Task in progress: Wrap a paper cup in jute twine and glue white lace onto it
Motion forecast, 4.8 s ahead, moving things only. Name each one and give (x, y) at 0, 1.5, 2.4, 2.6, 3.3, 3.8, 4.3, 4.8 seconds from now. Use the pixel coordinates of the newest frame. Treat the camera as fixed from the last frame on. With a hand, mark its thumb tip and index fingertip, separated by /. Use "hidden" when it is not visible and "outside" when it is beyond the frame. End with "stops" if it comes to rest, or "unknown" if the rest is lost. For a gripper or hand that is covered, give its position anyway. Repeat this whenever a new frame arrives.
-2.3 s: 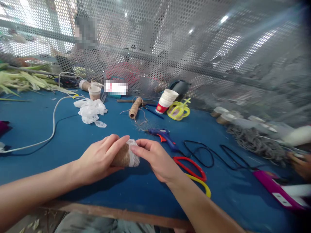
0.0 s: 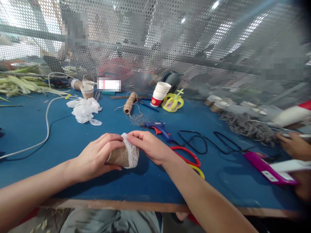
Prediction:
twine-wrapped paper cup: (121, 154) (113, 140) (113, 142) (113, 142) (113, 143) (111, 145) (111, 145) (114, 146)
white lace strip: (131, 151) (124, 140) (123, 142) (124, 143) (122, 142) (121, 141) (120, 141) (124, 146)
left hand: (120, 165)/(124, 147) (120, 146)/(112, 134) (120, 141)/(112, 136) (121, 144)/(112, 137) (119, 139)/(113, 138) (115, 132)/(115, 138) (113, 131)/(116, 138) (119, 143)/(113, 139)
right hand: (125, 136)/(125, 143) (138, 120)/(136, 129) (129, 141)/(123, 138) (129, 140)/(124, 138) (132, 136)/(120, 137) (131, 143)/(119, 147) (131, 143)/(117, 147) (134, 135)/(120, 139)

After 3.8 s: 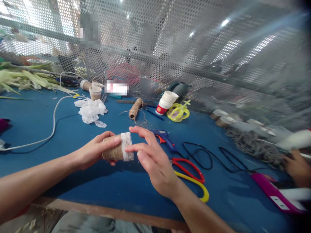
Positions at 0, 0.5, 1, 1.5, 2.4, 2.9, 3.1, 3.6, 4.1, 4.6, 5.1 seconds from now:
twine-wrapped paper cup: (117, 149) (116, 149) (119, 151) (119, 147) (115, 153) (110, 157) (110, 157) (119, 145) (118, 146) (115, 140) (113, 137)
white lace strip: (127, 146) (127, 146) (130, 152) (130, 146) (121, 151) (114, 154) (114, 155) (121, 172) (126, 154) (121, 140) (121, 140)
left hand: (122, 136)/(120, 142) (121, 135)/(121, 142) (126, 149)/(118, 144) (125, 156)/(117, 137) (120, 137)/(114, 139) (119, 136)/(115, 141) (119, 135)/(112, 140) (119, 177)/(117, 177) (125, 147)/(125, 138) (117, 130)/(122, 133) (120, 133)/(119, 131)
right hand: (139, 150)/(126, 152) (139, 150)/(124, 153) (142, 142)/(128, 145) (143, 134)/(137, 142) (128, 158)/(130, 163) (126, 165)/(126, 170) (126, 164)/(126, 170) (129, 152)/(131, 154) (130, 153)/(126, 147) (123, 149)/(126, 152) (141, 138)/(145, 142)

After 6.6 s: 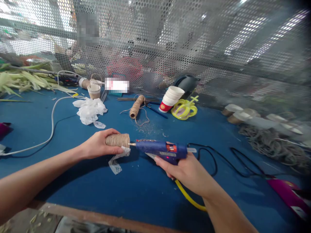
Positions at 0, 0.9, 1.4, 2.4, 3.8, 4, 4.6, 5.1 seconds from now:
twine-wrapped paper cup: (118, 142) (118, 142) (118, 142) (117, 142) (117, 147) stops
left hand: (124, 151)/(121, 138) (124, 150)/(121, 139) (123, 151)/(121, 139) (121, 151)/(120, 138) (121, 159)/(120, 139) stops
right hand: (154, 158)/(155, 161) (152, 156)/(154, 160) (152, 155)/(153, 159) (153, 155)/(162, 167) (152, 158)/(161, 170) (151, 156)/(159, 167) (154, 156)/(169, 174) (155, 157)/(171, 174)

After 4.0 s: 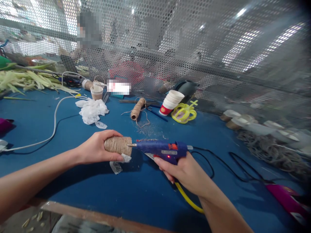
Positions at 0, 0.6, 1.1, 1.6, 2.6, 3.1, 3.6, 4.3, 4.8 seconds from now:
blue hot glue gun: (163, 150) (166, 148) (167, 149) (167, 150) (165, 153) (165, 154) (165, 156) (168, 147) (169, 147)
left hand: (123, 158)/(122, 139) (123, 160)/(123, 139) (122, 160)/(123, 138) (122, 159)/(122, 137) (123, 158)/(122, 140) (124, 157)/(123, 142) (123, 156)/(121, 142) (123, 165)/(124, 140) (123, 164)/(124, 138)
right hand: (153, 156)/(160, 167) (156, 155)/(170, 174) (156, 157)/(172, 174) (156, 159)/(172, 175) (154, 160)/(157, 169) (154, 161)/(157, 169) (154, 165)/(162, 171) (157, 155)/(159, 166) (158, 157)/(158, 162)

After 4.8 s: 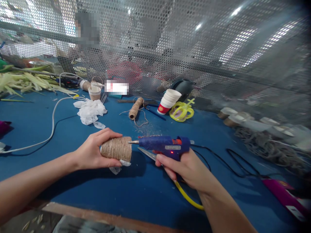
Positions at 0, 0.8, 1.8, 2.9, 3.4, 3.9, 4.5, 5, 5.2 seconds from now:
twine-wrapped paper cup: (117, 149) (117, 149) (116, 149) (117, 150) (116, 145) (115, 143) (115, 148) (110, 134) (108, 132)
white lace strip: (120, 166) (120, 166) (120, 166) (120, 167) (119, 163) (118, 162) (118, 167) (116, 149) (115, 147)
blue hot glue gun: (166, 145) (166, 146) (167, 144) (165, 144) (164, 147) (163, 146) (163, 138) (163, 132) (159, 137)
left hand: (121, 162)/(122, 137) (120, 163)/(123, 137) (119, 163)/(122, 137) (121, 164)/(123, 138) (122, 157)/(120, 137) (120, 156)/(118, 134) (119, 163)/(120, 136) (116, 141)/(114, 129) (114, 140)/(114, 128)
right hand: (155, 154)/(156, 159) (155, 156)/(159, 162) (156, 152)/(160, 161) (154, 152)/(160, 163) (152, 157)/(157, 165) (151, 156)/(153, 161) (153, 147)/(153, 152) (159, 133)/(165, 141) (162, 134)/(169, 140)

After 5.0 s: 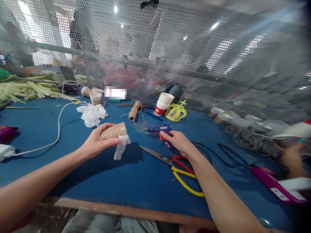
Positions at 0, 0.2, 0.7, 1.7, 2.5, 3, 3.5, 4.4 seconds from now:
twine-wrapped paper cup: (115, 133) (113, 131) (115, 133) (121, 140) (132, 135) (125, 146) (119, 159) (116, 165)
white lace strip: (121, 146) (120, 144) (121, 146) (126, 151) (129, 147) (123, 148) (121, 150) (122, 156)
left hand: (121, 138)/(118, 129) (120, 137)/(117, 128) (121, 139)/(119, 130) (126, 144)/(125, 135) (124, 158)/(123, 147) (117, 140)/(116, 142) (116, 133)/(114, 133) (120, 137)/(116, 137)
right hand: (158, 132)/(164, 139) (160, 133)/(166, 138) (148, 136)/(148, 138) (130, 147)/(129, 147) (139, 141)/(141, 143) (132, 153)/(133, 154) (129, 162)/(131, 161) (128, 169)/(132, 170)

